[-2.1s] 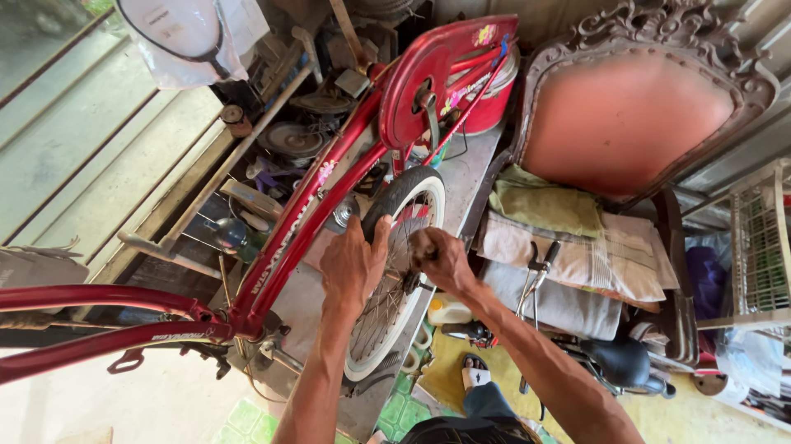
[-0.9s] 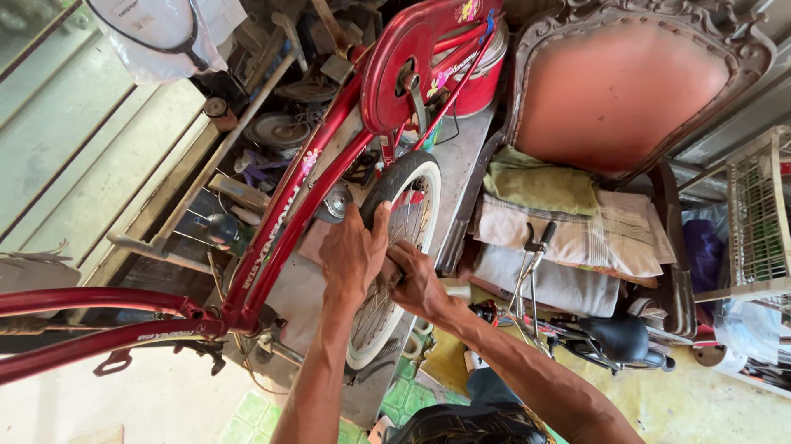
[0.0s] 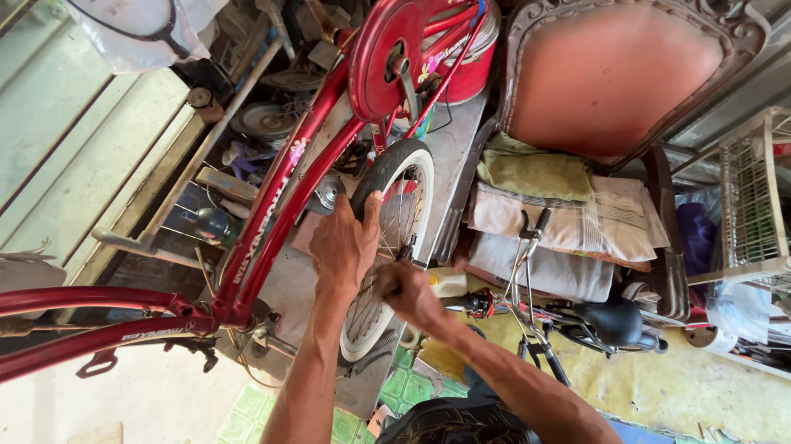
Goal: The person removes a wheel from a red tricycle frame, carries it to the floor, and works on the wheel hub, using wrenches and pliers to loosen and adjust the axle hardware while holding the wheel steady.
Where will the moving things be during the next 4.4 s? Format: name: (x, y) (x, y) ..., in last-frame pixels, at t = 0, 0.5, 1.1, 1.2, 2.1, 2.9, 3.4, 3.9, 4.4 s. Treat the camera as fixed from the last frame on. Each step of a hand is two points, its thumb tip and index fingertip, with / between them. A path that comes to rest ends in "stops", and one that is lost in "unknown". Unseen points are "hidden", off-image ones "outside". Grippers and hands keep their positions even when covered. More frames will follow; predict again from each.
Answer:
dirty brown rag: (386, 282) (361, 322) (381, 316) (397, 296) (386, 310) (382, 317) (395, 295) (399, 296) (379, 324)
left hand: (376, 195)/(352, 214) (385, 189)/(359, 208) (388, 192)/(361, 208) (393, 192)/(363, 210) (388, 195)/(361, 214) (390, 191)/(362, 209) (387, 194)/(360, 212) (372, 192)/(348, 211) (378, 187)/(353, 207)
right hand: (386, 284)/(380, 288) (374, 324)/(361, 327) (393, 314)/(379, 312) (405, 299)/(392, 291) (393, 311)/(380, 316) (385, 315)/(376, 310) (399, 294)/(387, 290) (398, 298)/(392, 281) (384, 322)/(375, 317)

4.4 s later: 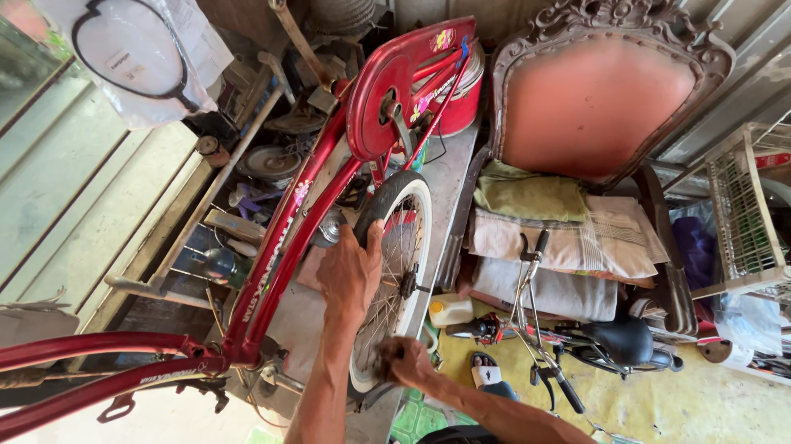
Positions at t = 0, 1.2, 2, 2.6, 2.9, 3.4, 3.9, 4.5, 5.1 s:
dirty brown rag: (384, 356) (398, 323) (370, 358) (386, 327) (392, 314) (404, 271) (413, 244) (418, 254) (446, 220)
left hand: (378, 223)/(354, 242) (384, 225)/(358, 243) (386, 222)/(360, 241) (392, 225)/(367, 242) (386, 226)/(361, 244) (385, 230)/(360, 248) (389, 235)/(363, 253) (383, 232)/(359, 249) (384, 231)/(362, 244)
right hand: (390, 354)/(381, 349) (403, 328)/(391, 318) (382, 362)/(367, 346) (394, 322)/(385, 312) (395, 321)/(384, 313) (406, 277)/(403, 272) (407, 244)/(416, 247) (415, 242)/(413, 244) (433, 213)/(434, 213)

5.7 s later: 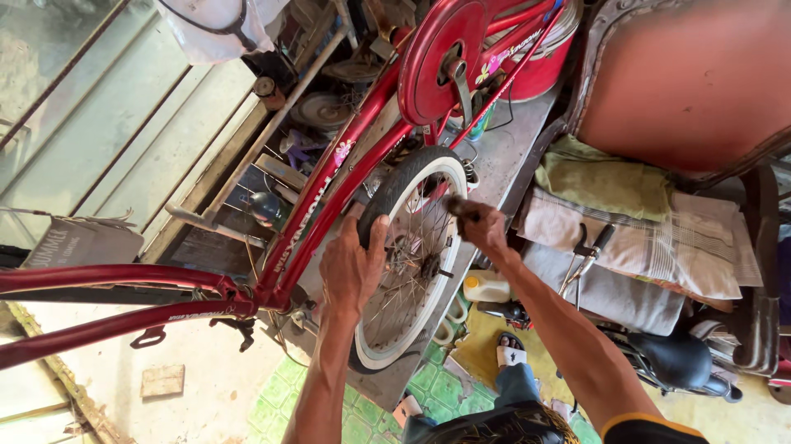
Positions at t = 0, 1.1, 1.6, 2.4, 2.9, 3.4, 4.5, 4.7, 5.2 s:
white-rimmed bicycle wheel: (403, 259) (456, 282) (450, 293) (424, 285) (420, 290) (420, 284) (410, 273) (418, 270) (423, 274)
dirty brown rag: (461, 210) (581, 233) (570, 303) (468, 345) (464, 326) (451, 271) (474, 238) (471, 228) (466, 255)
left hand: (384, 220)/(363, 224) (454, 306)/(445, 281) (444, 311)/(462, 291) (423, 279)/(395, 262) (409, 282)/(402, 254) (427, 265)/(401, 245) (418, 242)/(390, 230) (431, 245)/(405, 225) (436, 246)/(405, 236)
right hand: (456, 209)/(452, 208) (584, 228)/(580, 225) (578, 305)/(559, 305) (464, 351)/(456, 350) (471, 331)/(460, 324) (453, 263)/(457, 258) (477, 230)/(466, 230) (474, 214)/(468, 217) (467, 244)/(460, 246)

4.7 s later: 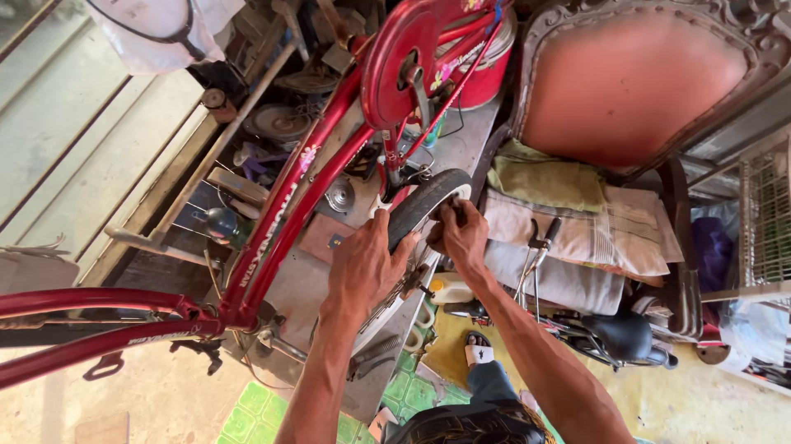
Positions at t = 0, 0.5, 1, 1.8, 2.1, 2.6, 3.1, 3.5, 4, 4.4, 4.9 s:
dirty brown rag: (445, 222) (441, 249) (435, 261) (450, 240) (424, 261) (405, 277) (405, 261) (410, 254) (397, 277) (408, 265) (377, 302)
left hand: (416, 235)/(388, 219) (420, 237)/(389, 230) (419, 242)/(388, 235) (418, 233)/(384, 224) (413, 236)/(381, 228) (406, 225)/(376, 215) (402, 226)/(371, 215) (399, 225)/(367, 217) (401, 224)/(369, 220) (406, 224)/(373, 212) (410, 225)/(377, 208)
right hand: (447, 208)/(442, 212) (442, 238)/(435, 241) (428, 252)/(424, 259) (444, 245)/(436, 247) (434, 267)/(419, 260) (407, 275)/(401, 268) (408, 261)/(412, 258) (406, 249)/(411, 253) (393, 274)/(394, 275) (408, 264)/(399, 263) (376, 294)/(370, 290)

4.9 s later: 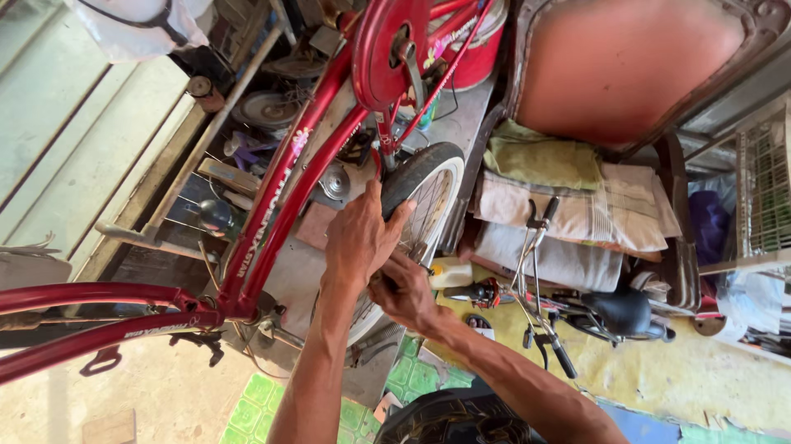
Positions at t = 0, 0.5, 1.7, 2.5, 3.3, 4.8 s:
white-rimmed bicycle wheel: (400, 244) (396, 248) (379, 246) (372, 245) (369, 243) (376, 242)
dirty brown rag: (379, 284) (374, 285) (345, 302) (347, 344) (372, 313) (384, 308)
left hand: (410, 204)/(376, 189) (408, 199)/(375, 186) (377, 196)/(344, 196) (368, 191)/(331, 183) (365, 190)/(333, 193) (371, 195)/(338, 197)
right hand: (378, 276)/(372, 272) (375, 279)/(365, 271) (352, 307)/(338, 297) (359, 339)/(345, 329) (372, 293)/(370, 301) (381, 297)/(372, 288)

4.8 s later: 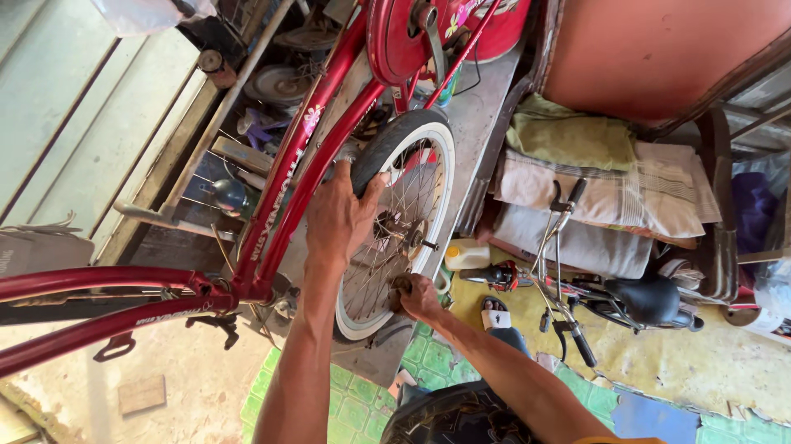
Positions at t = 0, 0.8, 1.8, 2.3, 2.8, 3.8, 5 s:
white-rimmed bicycle wheel: (391, 227) (391, 213) (393, 210) (399, 204) (403, 199) (397, 216) (397, 235)
dirty brown rag: (398, 292) (408, 263) (420, 268) (426, 254) (440, 208) (447, 210) (457, 203)
left hand: (385, 177)/(351, 179) (379, 166)/(348, 169) (379, 163)/(347, 168) (381, 157)/(349, 165) (385, 158)/(353, 165) (376, 171)/(347, 179) (406, 176)/(371, 173)
right hand: (395, 281)/(387, 272) (402, 245)/(396, 244) (410, 252)/(404, 253) (421, 229)/(423, 229) (433, 198)/(435, 192) (441, 191)/(428, 188) (464, 193)/(449, 193)

